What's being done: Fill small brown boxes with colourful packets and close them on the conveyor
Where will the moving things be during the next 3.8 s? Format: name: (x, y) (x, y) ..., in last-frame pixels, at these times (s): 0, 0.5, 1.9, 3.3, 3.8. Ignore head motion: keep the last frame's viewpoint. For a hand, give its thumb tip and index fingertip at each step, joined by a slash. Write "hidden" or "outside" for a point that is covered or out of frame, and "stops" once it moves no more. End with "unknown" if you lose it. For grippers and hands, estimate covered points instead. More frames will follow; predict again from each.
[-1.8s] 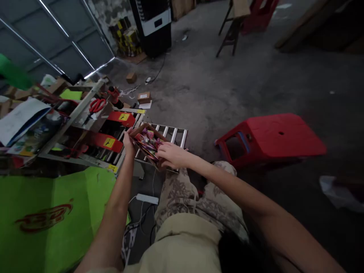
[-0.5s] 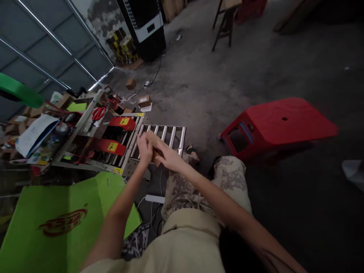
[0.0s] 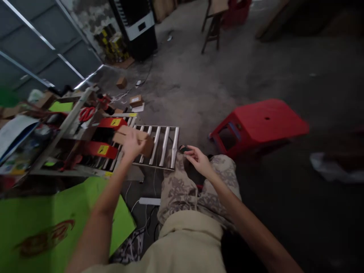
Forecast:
small brown box of colourful packets: (135, 140) (127, 135) hidden hidden hidden
small brown box of colourful packets: hidden hidden (137, 146) (152, 153) (153, 146)
left hand: (146, 140)/(138, 133) (166, 151)/(160, 136) (119, 138)/(124, 133) (147, 134)/(148, 134) (152, 142)/(156, 141)
right hand: (188, 157)/(187, 147) outside (155, 158)/(150, 156) (163, 140)/(158, 136) (163, 140)/(159, 137)

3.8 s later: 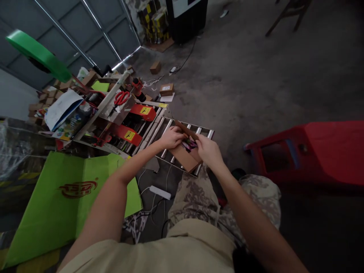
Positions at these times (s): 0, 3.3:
left hand: (181, 139)/(185, 139) (155, 129)/(158, 127)
right hand: (197, 141)/(192, 136) (189, 156)/(183, 149)

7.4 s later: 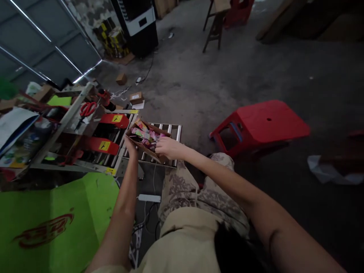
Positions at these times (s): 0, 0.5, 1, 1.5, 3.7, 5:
small brown box of colourful packets: (147, 139) (149, 140) (155, 142) (157, 143) hidden hidden
left hand: (121, 133)/(131, 129) (127, 131)/(132, 130) (140, 127)/(143, 131) (142, 127)/(148, 132) (168, 147)/(155, 131) unknown
right hand: (159, 156)/(157, 154) (142, 145)/(140, 140) (148, 135)/(145, 135) (158, 136)/(154, 138) outside (181, 146)/(175, 147)

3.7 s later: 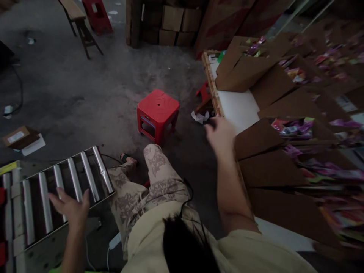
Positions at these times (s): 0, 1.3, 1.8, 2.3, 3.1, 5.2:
small brown box of colourful packets: (282, 129) (33, 190) (31, 205) (30, 194) (24, 208) outside
right hand: (207, 127)/(211, 122) (87, 191)/(81, 197) (73, 204)/(76, 197) (69, 201)/(68, 199) (42, 208)/(32, 199) (128, 161)/(126, 158)

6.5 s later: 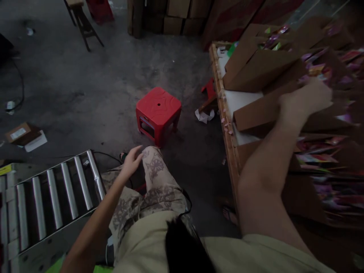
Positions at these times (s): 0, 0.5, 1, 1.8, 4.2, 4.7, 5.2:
small brown box of colourful packets: (279, 106) (143, 133) (33, 217) (48, 208) hidden hidden hidden
small brown box of colourful packets: hidden hidden hidden hidden hidden (80, 151) (17, 219)
right hand: (277, 86)/(296, 88) (142, 164)/(135, 165) (67, 219)/(61, 225) (40, 217)/(38, 219) unknown

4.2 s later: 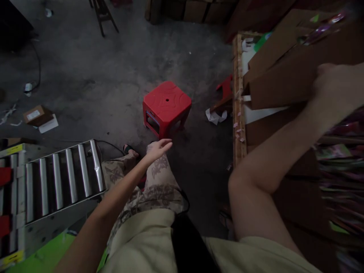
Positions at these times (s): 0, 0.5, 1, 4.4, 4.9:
small brown box of colourful packets: hidden (77, 144) (21, 197) hidden hidden
small brown box of colourful packets: hidden hidden hidden (92, 134) (17, 204)

